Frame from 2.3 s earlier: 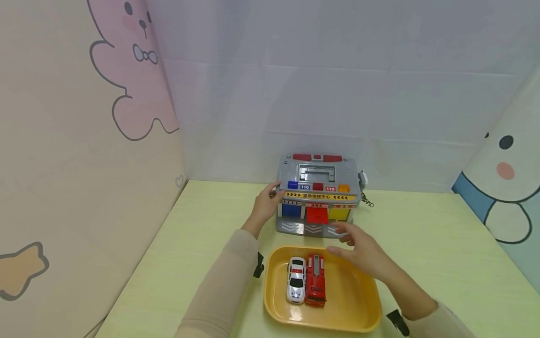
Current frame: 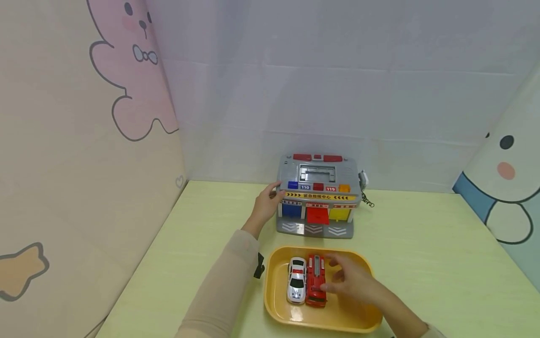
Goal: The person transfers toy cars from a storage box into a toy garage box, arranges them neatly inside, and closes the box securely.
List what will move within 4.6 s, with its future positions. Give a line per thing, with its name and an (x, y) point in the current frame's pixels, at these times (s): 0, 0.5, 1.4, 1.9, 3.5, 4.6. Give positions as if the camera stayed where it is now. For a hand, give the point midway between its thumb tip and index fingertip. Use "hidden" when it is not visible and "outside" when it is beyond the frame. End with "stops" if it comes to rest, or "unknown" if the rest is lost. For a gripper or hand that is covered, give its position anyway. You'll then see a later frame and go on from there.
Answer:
red toy fire truck: (316, 280) (316, 280) (316, 281) (317, 279) (320, 279) (325, 271)

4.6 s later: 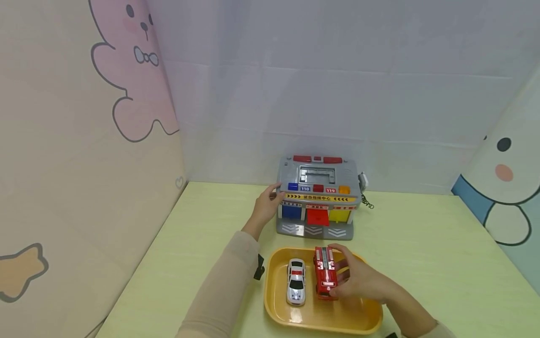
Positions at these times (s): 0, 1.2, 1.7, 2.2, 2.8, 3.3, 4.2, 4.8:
red toy fire truck: (326, 272) (338, 255) (340, 248) (341, 243) (342, 238) (343, 235) (349, 232) (353, 232)
right hand: (327, 269) (341, 251) (342, 243) (344, 237) (345, 233) (346, 229) (352, 226) (356, 227)

